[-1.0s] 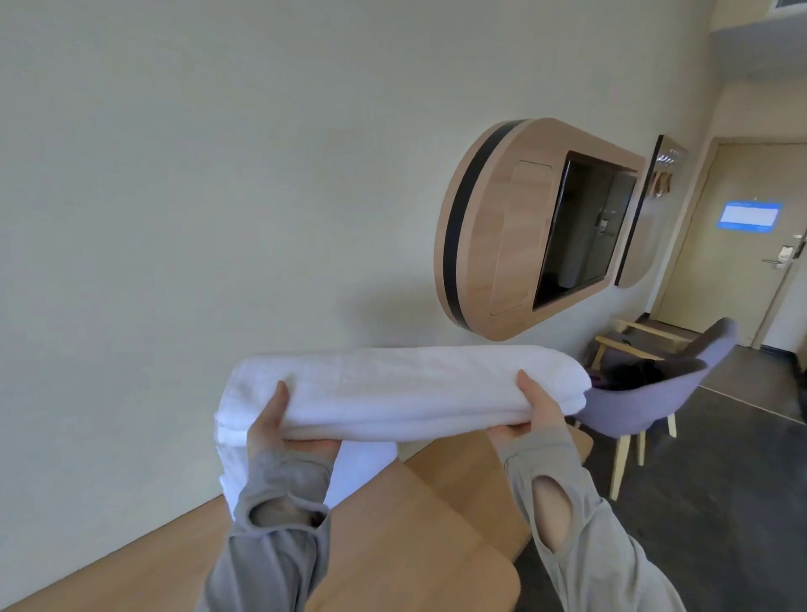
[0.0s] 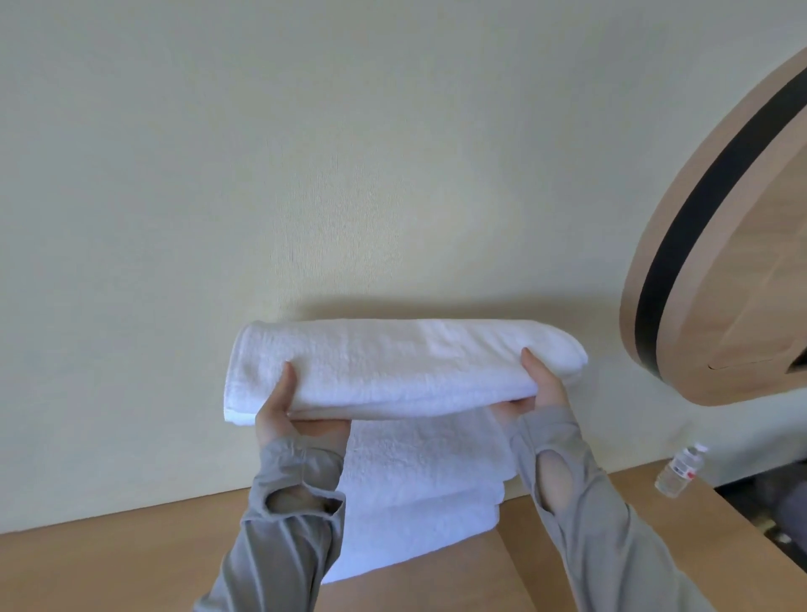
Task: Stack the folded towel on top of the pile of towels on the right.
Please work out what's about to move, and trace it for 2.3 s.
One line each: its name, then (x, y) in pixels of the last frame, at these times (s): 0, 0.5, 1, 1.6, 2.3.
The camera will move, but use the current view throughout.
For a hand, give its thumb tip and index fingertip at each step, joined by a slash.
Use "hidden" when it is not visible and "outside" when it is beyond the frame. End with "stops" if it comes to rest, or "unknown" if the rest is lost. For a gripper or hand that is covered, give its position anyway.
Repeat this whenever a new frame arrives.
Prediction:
folded white towel: (403, 368) (413, 426) (410, 418) (400, 426) (402, 418)
left hand: (302, 359)/(314, 356) (317, 456)/(327, 442) (304, 406)/(289, 413) (284, 422)/(264, 426) (399, 401)/(384, 369)
right hand: (515, 345)/(492, 353) (512, 422)/(491, 420) (494, 374)/(496, 405) (486, 394)/(496, 397) (404, 394)/(396, 370)

